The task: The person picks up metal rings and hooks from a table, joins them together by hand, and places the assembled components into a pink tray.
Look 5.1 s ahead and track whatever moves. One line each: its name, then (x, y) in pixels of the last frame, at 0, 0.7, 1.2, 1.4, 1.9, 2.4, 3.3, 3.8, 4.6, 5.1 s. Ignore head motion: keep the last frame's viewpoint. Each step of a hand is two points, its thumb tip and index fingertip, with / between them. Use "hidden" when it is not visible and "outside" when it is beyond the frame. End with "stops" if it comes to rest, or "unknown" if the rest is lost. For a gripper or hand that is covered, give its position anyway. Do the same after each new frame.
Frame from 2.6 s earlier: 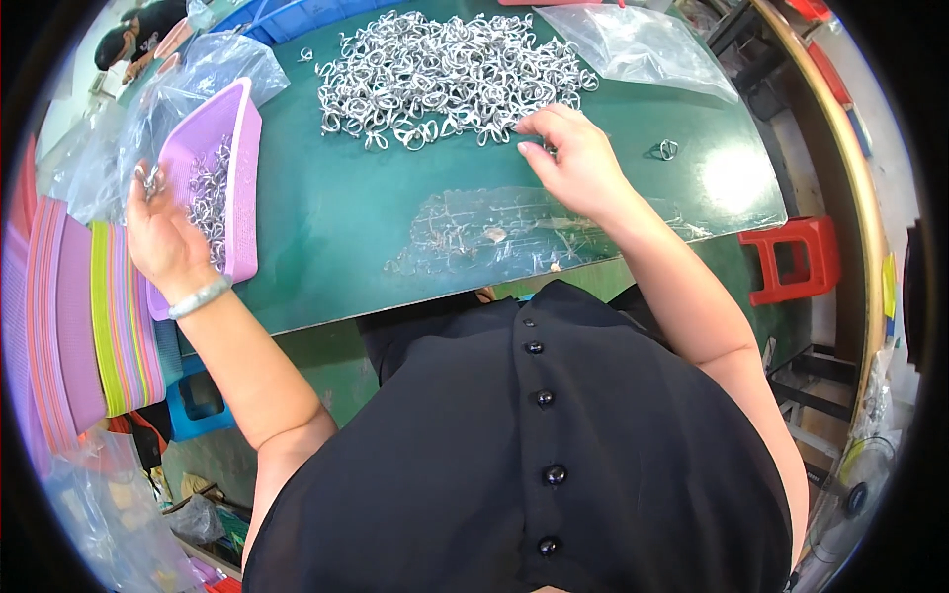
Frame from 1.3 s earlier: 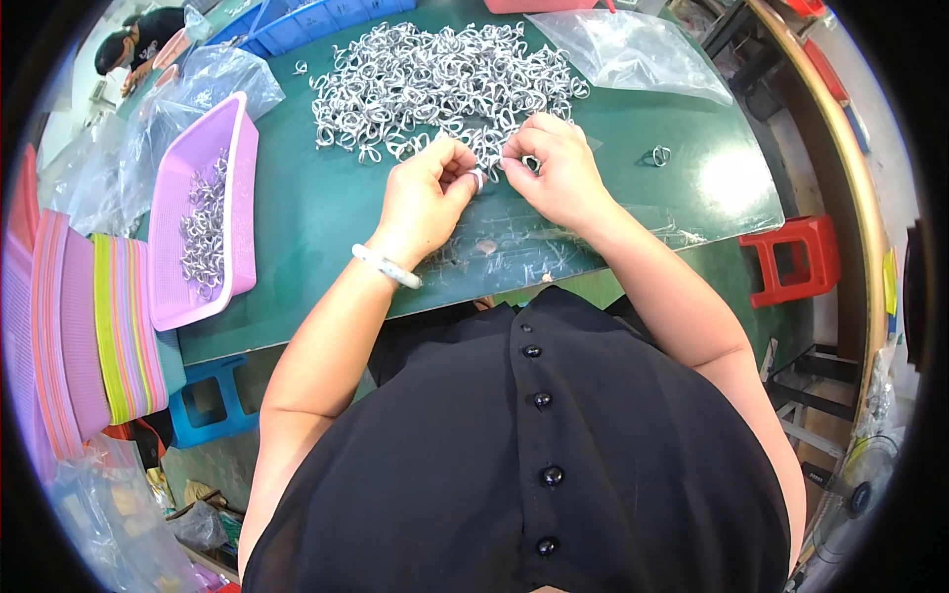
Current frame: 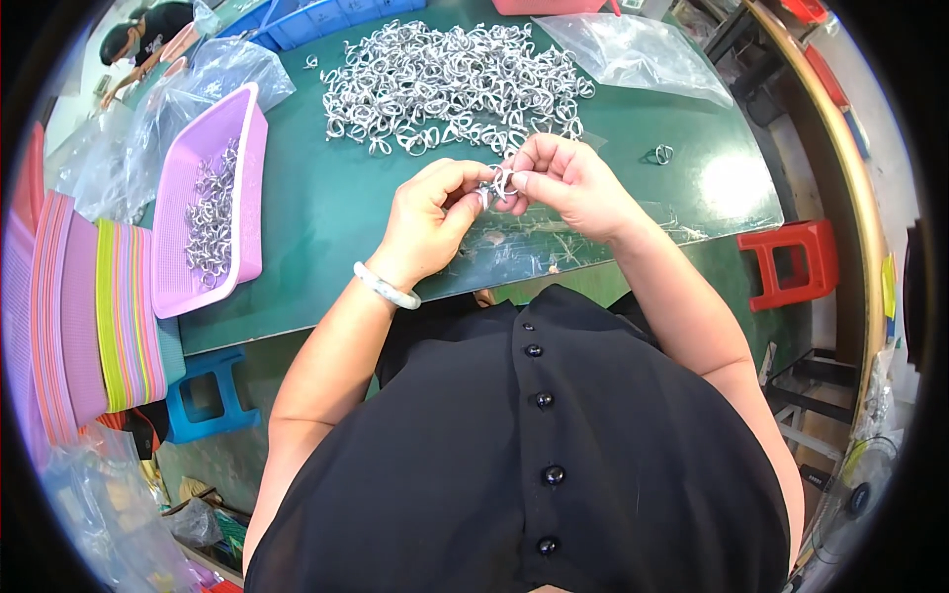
silver metal ring: (485, 193) (466, 187) (466, 196) (447, 179) stops
silver metal ring: (488, 188) (472, 175) (480, 178) (475, 181) (476, 181) (473, 194) (498, 235) (474, 227) (450, 224) (494, 239)
silver metal ring: (504, 182) (513, 181) (506, 182) (511, 180) (507, 181) (495, 194) (506, 196) (690, 165) stops
silver metal ring: hidden hidden hidden hidden hidden hidden (559, 188) (606, 170) (667, 149) (506, 201)
left hand: (480, 196)/(491, 177) (463, 192)/(466, 182) (474, 191)/(481, 177) (454, 178)/(476, 180) (458, 178)/(482, 179) (468, 184)/(493, 179) (495, 195)/(518, 209) (483, 191)/(501, 206) (444, 193)/(461, 198) (485, 192)/(515, 205)
right hand: (516, 178)/(516, 179) (520, 182)/(512, 172) (519, 178)/(508, 162) (523, 177)/(511, 162) (525, 178)/(513, 163) (500, 184)/(486, 157) (522, 196)/(513, 190) (694, 161)/(692, 160) (665, 156)/(652, 118) (515, 199)/(492, 129)

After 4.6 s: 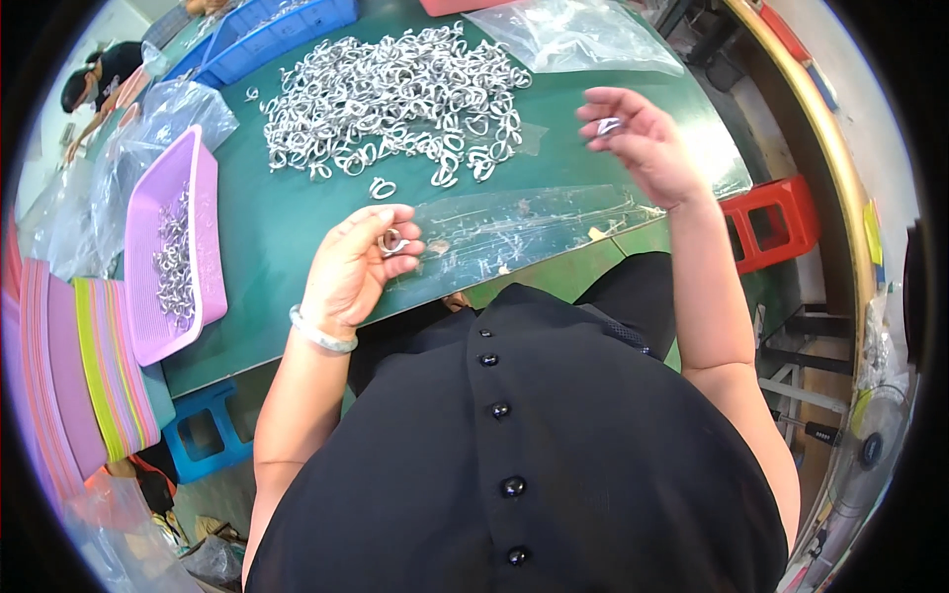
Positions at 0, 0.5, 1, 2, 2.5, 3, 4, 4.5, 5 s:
silver metal ring: (383, 188) (383, 188) (383, 188) (383, 188) (383, 188) (381, 190) (408, 215) (408, 219) (403, 225)
silver metal ring: (391, 242) (431, 251) (418, 248) (407, 240) hidden hidden hidden hidden hidden
silver metal ring: (608, 127) (437, 212) (414, 206) (407, 210) hidden hidden hidden hidden hidden
silver metal ring: hidden hidden hidden hidden (440, 176) (438, 182) (433, 195) (430, 197) (424, 198)
left hand: (380, 211)/(400, 213) (414, 206)/(449, 213) (400, 200)/(429, 211) (391, 200)/(431, 201) (131, 238)/(124, 227) (380, 204)/(372, 179) (421, 235)/(410, 201) (423, 236)/(411, 191) (426, 232)/(400, 177)
right hand: (606, 135)/(588, 97) (443, 209)/(412, 141) (444, 215)/(411, 150) (454, 212)/(422, 210) (478, 159)/(465, 143) (442, 188)/(449, 174) (457, 206)/(440, 167) (453, 210)/(438, 172) (452, 213)/(434, 178)

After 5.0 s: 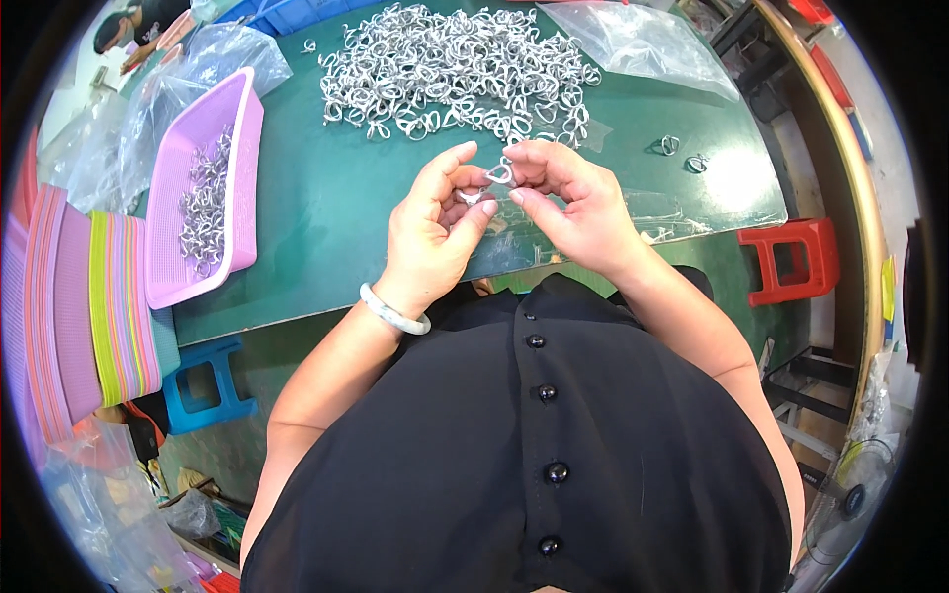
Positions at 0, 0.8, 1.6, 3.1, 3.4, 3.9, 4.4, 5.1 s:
silver metal ring: (470, 196) (466, 186) (435, 181) hidden hidden hidden hidden hidden
silver metal ring: (500, 172) (471, 170) (449, 167) hidden hidden hidden hidden hidden
silver metal ring: hidden hidden hidden (494, 124) (500, 157) (497, 164) (509, 184) (489, 175)
silver metal ring: hidden hidden hidden (551, 136) (534, 150) (523, 163) (520, 167) (497, 157)
left hand: (491, 207)/(474, 147) (445, 164)/(483, 161) (425, 163)/(468, 162) (486, 139)/(484, 136) (486, 146)/(496, 147) (472, 151)/(489, 150) (497, 172)/(508, 168) (468, 155)/(503, 157)
right hand: (522, 193)/(510, 154) (543, 176)/(524, 142) (547, 171)/(532, 143) (564, 140)/(555, 132) (550, 165)/(543, 153) (543, 182)/(537, 169) (538, 185)/(535, 171) (548, 167)/(537, 149)

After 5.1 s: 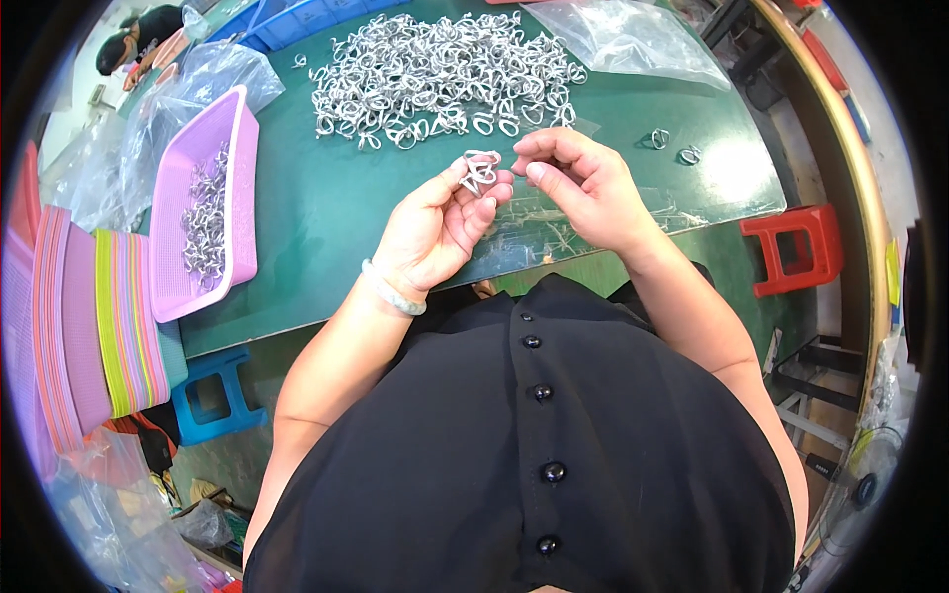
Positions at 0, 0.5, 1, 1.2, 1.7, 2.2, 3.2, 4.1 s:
silver metal ring: (476, 179) (451, 177) hidden hidden hidden hidden hidden hidden
silver metal ring: (483, 162) (455, 154) hidden hidden hidden hidden hidden hidden
silver metal ring: hidden hidden hidden hidden (505, 149) (495, 170) (488, 185) (488, 195)
silver metal ring: hidden hidden (532, 143) (534, 143) (541, 131) (515, 161) (517, 169) (510, 182)
left hand: (454, 161)/(489, 161) (431, 157)/(465, 156) (182, 162)/(162, 157) (444, 167)/(434, 144) (510, 157)/(504, 159) (506, 184)/(490, 163) (506, 202)/(491, 167) (505, 207)/(499, 170)
right hand: (533, 169)/(522, 152) (539, 166)/(527, 152) (562, 146)/(554, 129) (542, 141)/(535, 129) (548, 137)/(545, 137) (531, 167)/(524, 162) (534, 180)/(526, 169) (526, 189)/(521, 179)

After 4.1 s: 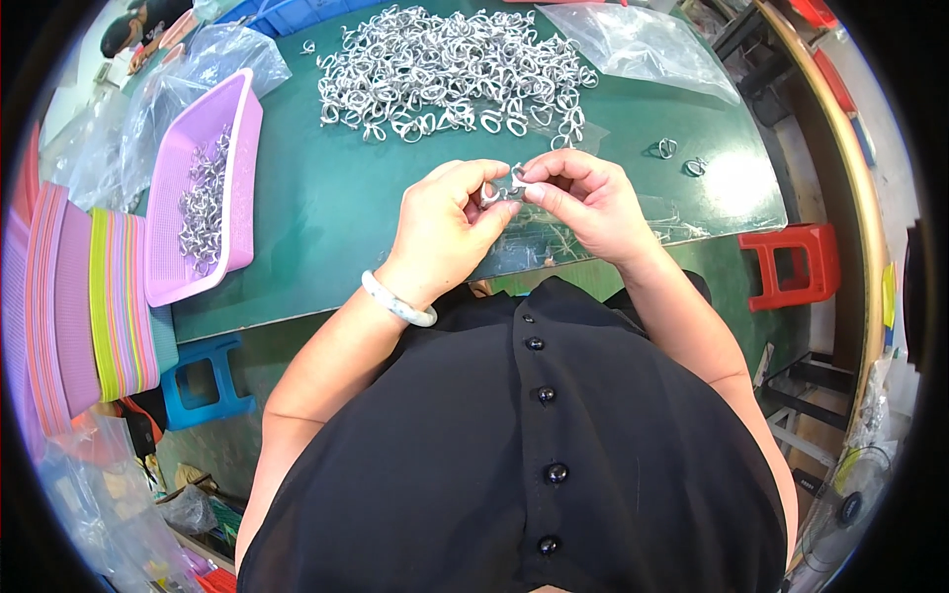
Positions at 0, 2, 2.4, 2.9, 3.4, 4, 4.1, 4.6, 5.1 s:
silver metal ring: hidden hidden hidden (558, 131) (535, 181) (516, 179) (508, 176) (444, 163) hidden
silver metal ring: hidden (560, 143) (579, 163) (596, 150) (557, 172) (534, 189) (521, 184) (465, 172) hidden
left hand: (510, 207)/(505, 169) (211, 159)/(199, 145) (558, 144)/(567, 116) (559, 143)/(552, 137) (537, 200)/(540, 173) (516, 176)/(524, 177) (500, 168)/(517, 176) (447, 166)/(466, 171) (182, 185)/(174, 200)
right hand: (532, 190)/(527, 180) (579, 148)/(568, 130) (593, 174)/(595, 166) (605, 166)/(608, 156) (576, 185)/(573, 175) (549, 200)/(539, 187) (554, 194)/(542, 180) (566, 177)/(554, 166) (583, 126)/(584, 107)

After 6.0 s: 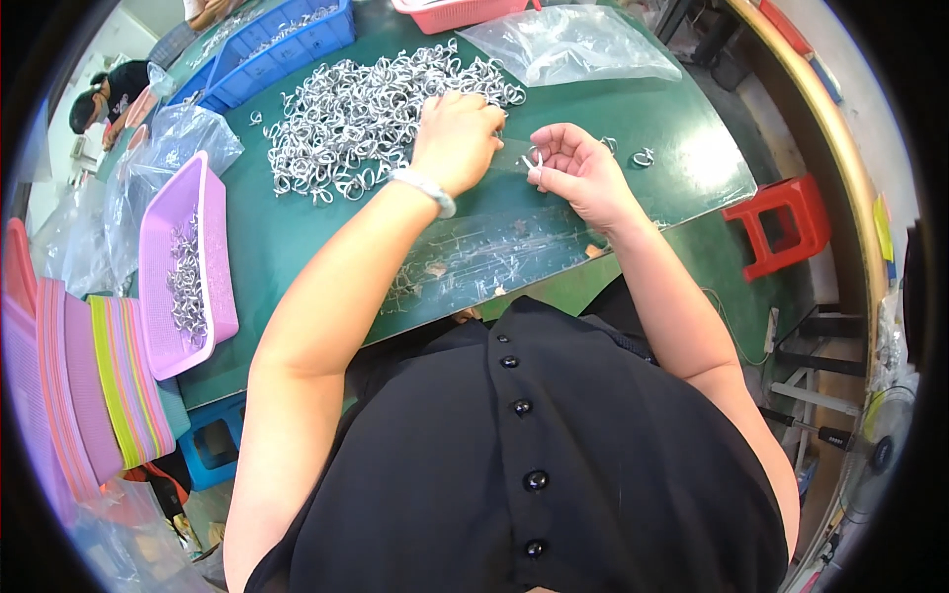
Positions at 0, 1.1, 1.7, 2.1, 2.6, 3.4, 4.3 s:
silver metal ring: hidden (427, 230) (418, 245) (412, 267) (423, 253) (385, 274) hidden
silver metal ring: (534, 165) (446, 223) (437, 240) (437, 258) (440, 241) (399, 267) hidden
silver metal ring: hidden (439, 167) (439, 167) (439, 167) (439, 167) (439, 167) (455, 182)
left hand: (494, 142)/(492, 128) (428, 245)/(415, 234) (417, 247)/(405, 241) (421, 264)/(397, 239) (419, 251)/(438, 233) (367, 234)/(393, 238) (194, 226)/(173, 215)
right hand: (536, 165)/(534, 142) (456, 237)/(458, 217) (454, 251)/(451, 234) (458, 262)/(449, 256) (456, 248)/(444, 227) (466, 192)/(457, 177) (465, 179)/(470, 176)

